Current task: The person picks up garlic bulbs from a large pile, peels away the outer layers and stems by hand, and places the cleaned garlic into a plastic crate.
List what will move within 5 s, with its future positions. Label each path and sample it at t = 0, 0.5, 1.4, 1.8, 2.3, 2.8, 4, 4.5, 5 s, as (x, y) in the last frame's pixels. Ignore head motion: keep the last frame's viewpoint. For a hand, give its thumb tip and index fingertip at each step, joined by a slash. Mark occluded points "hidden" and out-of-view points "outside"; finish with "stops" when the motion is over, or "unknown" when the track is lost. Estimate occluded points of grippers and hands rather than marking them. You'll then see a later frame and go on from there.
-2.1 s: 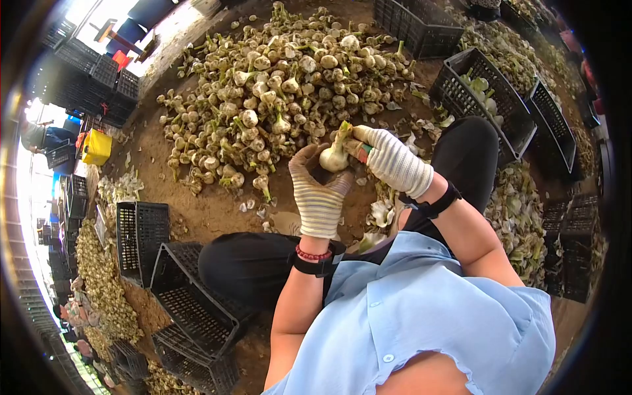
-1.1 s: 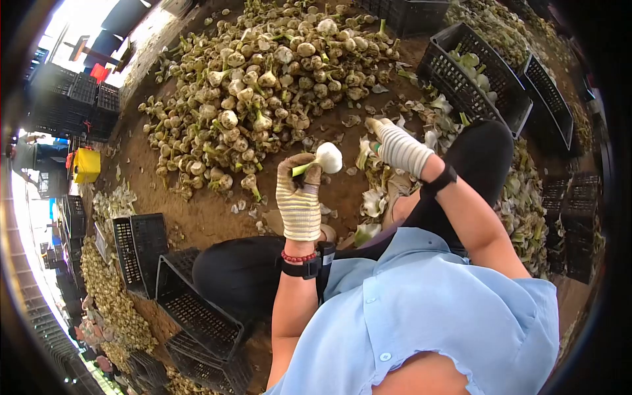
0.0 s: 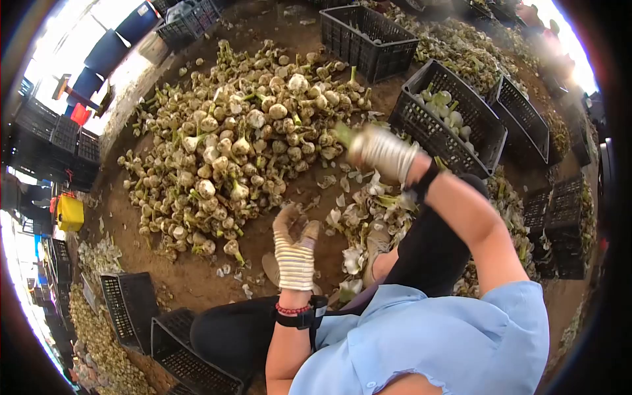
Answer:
garlic bulb with green stem: hidden hidden (278, 232) (290, 242) (292, 235) (308, 239) (304, 230) hidden hidden
left hand: (316, 225)/(295, 207) (303, 218)/(294, 211) (298, 242)/(266, 225) (307, 251)/(276, 235) (295, 247)/(279, 226) (288, 237)/(286, 234) (279, 238)/(283, 229) (290, 222)/(285, 211) (280, 220)/(280, 214)
right hand: (354, 147)/(348, 142) (293, 132)/(296, 118) (289, 221)/(283, 210) (293, 234)/(289, 229) (305, 228)/(299, 224) (326, 232)/(325, 230) (341, 230)/(330, 200) (352, 62)/(351, 62) (292, 140)/(288, 130)

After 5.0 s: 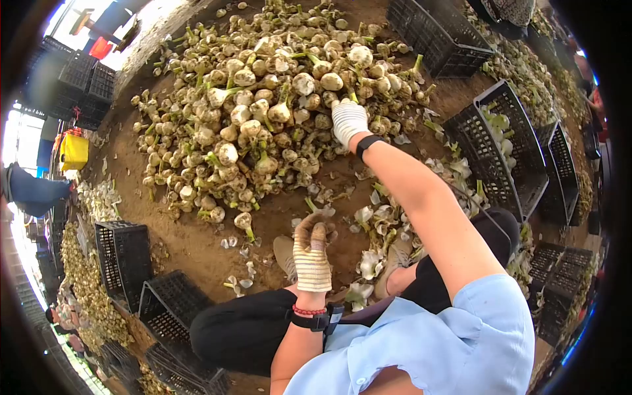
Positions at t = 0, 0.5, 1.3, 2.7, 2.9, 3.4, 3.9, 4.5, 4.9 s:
garlic bulb with green stem: hidden (318, 226) (339, 270) (347, 259) (358, 252) (359, 246) (408, 154) hidden hidden
garlic bulb with long green stem: (332, 82) (332, 82) (332, 82) (332, 82) (332, 82) (332, 82) (332, 82) (329, 79) (330, 177)
left hand: (320, 225)/(318, 216) (335, 256)/(299, 215) (351, 275)/(325, 278) (332, 262)/(328, 251) (353, 260)/(346, 252) (338, 257)/(336, 248) (353, 237)/(334, 212) (323, 221)/(313, 208) (307, 220)/(303, 202)
right hand: (342, 121)/(341, 107) (345, 213)/(324, 223) (350, 260)/(344, 246) (409, 220)/(412, 197) (380, 254)/(380, 241) (414, 218)/(415, 204) (409, 163)/(404, 149) (337, 84)/(334, 74) (350, 152)/(348, 140)

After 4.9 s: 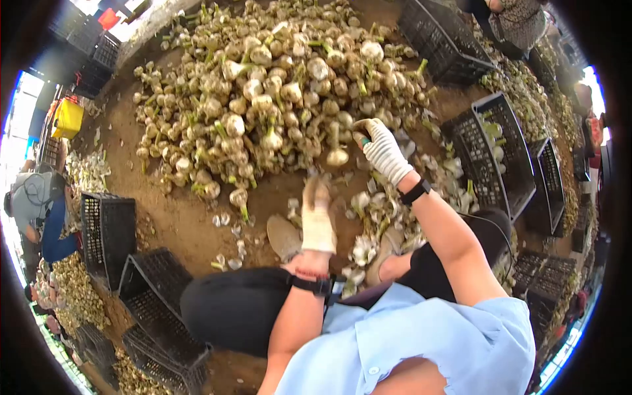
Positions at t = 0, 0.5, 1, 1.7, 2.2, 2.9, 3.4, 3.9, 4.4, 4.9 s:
garlic bulb with long green stem: (337, 156) hidden hidden (377, 243) (366, 243) (374, 237) (379, 244) (376, 229) (379, 231) (384, 223)
left hand: (319, 189)/(313, 174) (260, 205)/(257, 194) (290, 211)/(281, 197) (375, 246)/(368, 231) (369, 255)/(364, 246) (352, 218)/(355, 205) (367, 244)/(359, 227) (376, 248)/(376, 240) (358, 241)/(348, 236) (359, 225)/(345, 233)
right hand: (359, 134)/(358, 122) (333, 239)/(322, 232) (352, 247)/(350, 243) (426, 249)/(384, 216) (385, 236)/(380, 216) (401, 241)/(388, 232) (418, 201)/(420, 189) (398, 225)/(403, 217) (406, 223)/(413, 192) (400, 225)/(398, 212)

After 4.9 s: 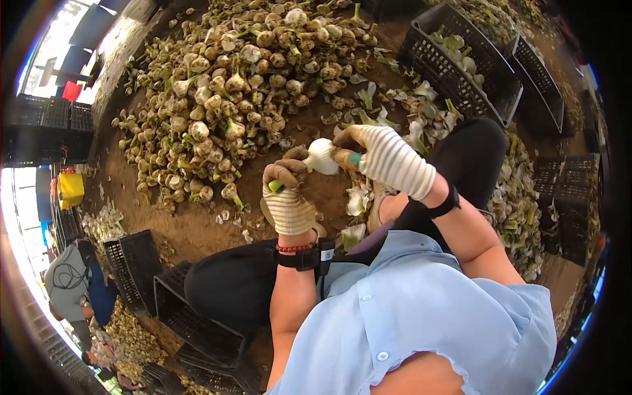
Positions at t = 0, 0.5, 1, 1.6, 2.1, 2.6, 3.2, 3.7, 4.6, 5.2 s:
garlic bulb with long green stem: (322, 157) (320, 154) (321, 156) (322, 162) (350, 149) hidden hidden hidden hidden hidden
garlic bulb with thick green stem: hidden hidden hidden hidden hidden hidden (262, 128) (292, 161) (295, 167) (304, 165)
left hand: (300, 168)/(288, 179) (286, 166)/(280, 171) (313, 175)/(307, 197) (299, 175)/(295, 189) (330, 172)/(306, 136) (296, 155)/(280, 140) (266, 150)/(262, 144) (312, 177)/(269, 151) (275, 168)/(294, 151) (315, 189)/(283, 171)
right hand: (339, 153)/(339, 143) (339, 158)/(330, 132) (341, 149)/(339, 147) (359, 151)/(357, 145) (357, 149)/(346, 134) (308, 81)/(309, 75) (263, 135)/(261, 112) (305, 136)/(293, 137) (323, 157)/(312, 150) (315, 148)/(313, 148)

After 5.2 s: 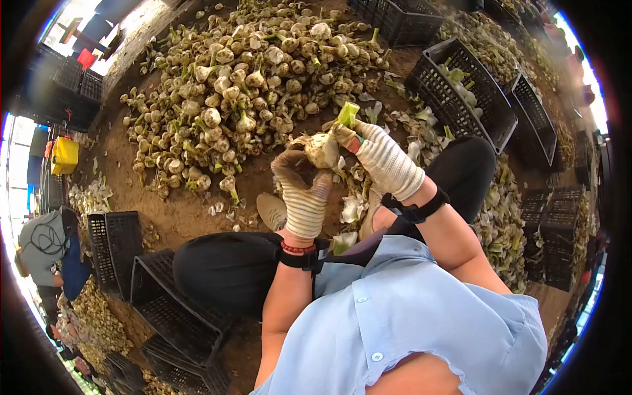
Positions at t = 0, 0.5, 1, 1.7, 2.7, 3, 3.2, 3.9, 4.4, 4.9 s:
garlic bulb with thick green stem: (322, 150) (321, 153) (333, 162) (341, 149) (330, 144) (328, 149) (330, 151) (334, 152) (474, 55) hidden
left hand: (328, 175)/(301, 153) (319, 160)/(304, 141) (321, 157)/(318, 153) (331, 173)/(327, 169) (326, 170)/(329, 168) (320, 170)/(325, 170) (319, 170)/(318, 172) (323, 165)/(324, 164) (328, 158)/(302, 140) (312, 148)/(304, 140)
right hand: (336, 134)/(330, 138) (348, 147)/(341, 141) (364, 148)/(356, 143) (369, 144)/(350, 108) (348, 145)/(350, 136) (345, 150)/(345, 140) (366, 136)/(362, 127) (366, 151)/(358, 120) (435, 66)/(424, 62) (315, 65)/(318, 69)

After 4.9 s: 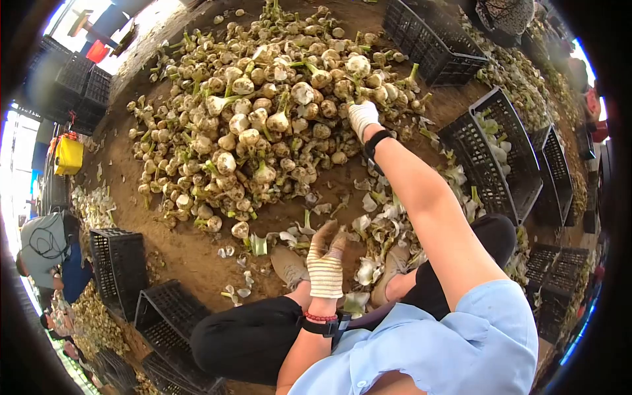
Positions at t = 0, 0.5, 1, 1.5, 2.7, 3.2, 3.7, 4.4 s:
garlic bulb with thick green stem: (355, 110) (363, 249) (364, 270) (365, 271) (381, 272) (380, 273) (451, 210) hidden
left hand: (343, 237)/(334, 223) (376, 266)/(347, 227) (373, 283)/(355, 267) (375, 286)/(352, 270) (379, 291)/(378, 284) (357, 293)/(349, 300) (358, 270)/(325, 236) (342, 239)/(330, 222)
right hand: (348, 106)/(350, 111) (385, 204)/(371, 200) (370, 258)/(366, 247) (386, 265)/(380, 252) (397, 274)/(399, 259) (430, 216)/(435, 210) (450, 218)/(453, 193) (377, 145)/(376, 128)

